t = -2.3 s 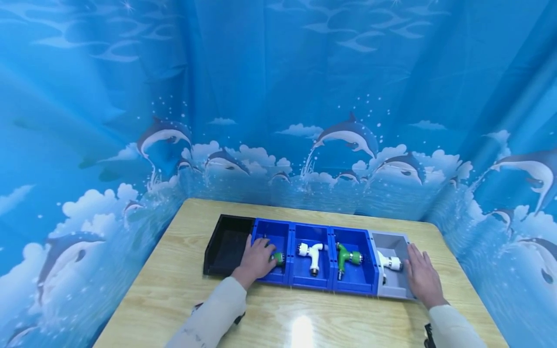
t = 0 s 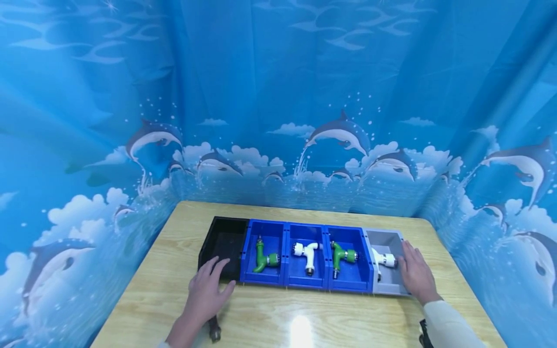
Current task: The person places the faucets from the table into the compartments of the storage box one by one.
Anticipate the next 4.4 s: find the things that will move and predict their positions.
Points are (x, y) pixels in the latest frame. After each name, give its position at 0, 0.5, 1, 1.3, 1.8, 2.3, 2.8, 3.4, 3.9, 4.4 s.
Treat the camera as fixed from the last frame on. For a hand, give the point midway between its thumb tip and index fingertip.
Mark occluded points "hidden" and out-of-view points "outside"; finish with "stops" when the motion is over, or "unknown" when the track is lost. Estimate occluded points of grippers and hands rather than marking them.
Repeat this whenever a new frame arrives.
left hand: (231, 270) (223, 274) (218, 274) (217, 277) (224, 292) (228, 307) (224, 315) (223, 324) stops

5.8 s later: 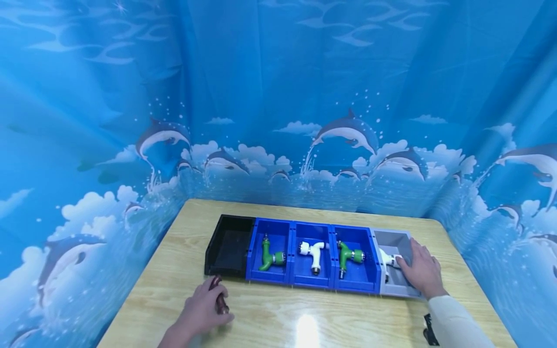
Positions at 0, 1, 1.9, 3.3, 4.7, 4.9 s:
dark reddish-brown faucet: (218, 298) (218, 273) (221, 248) (228, 238) (233, 246) (233, 246)
left hand: (228, 310) (229, 273) (232, 247) (237, 238) (240, 248) (241, 248)

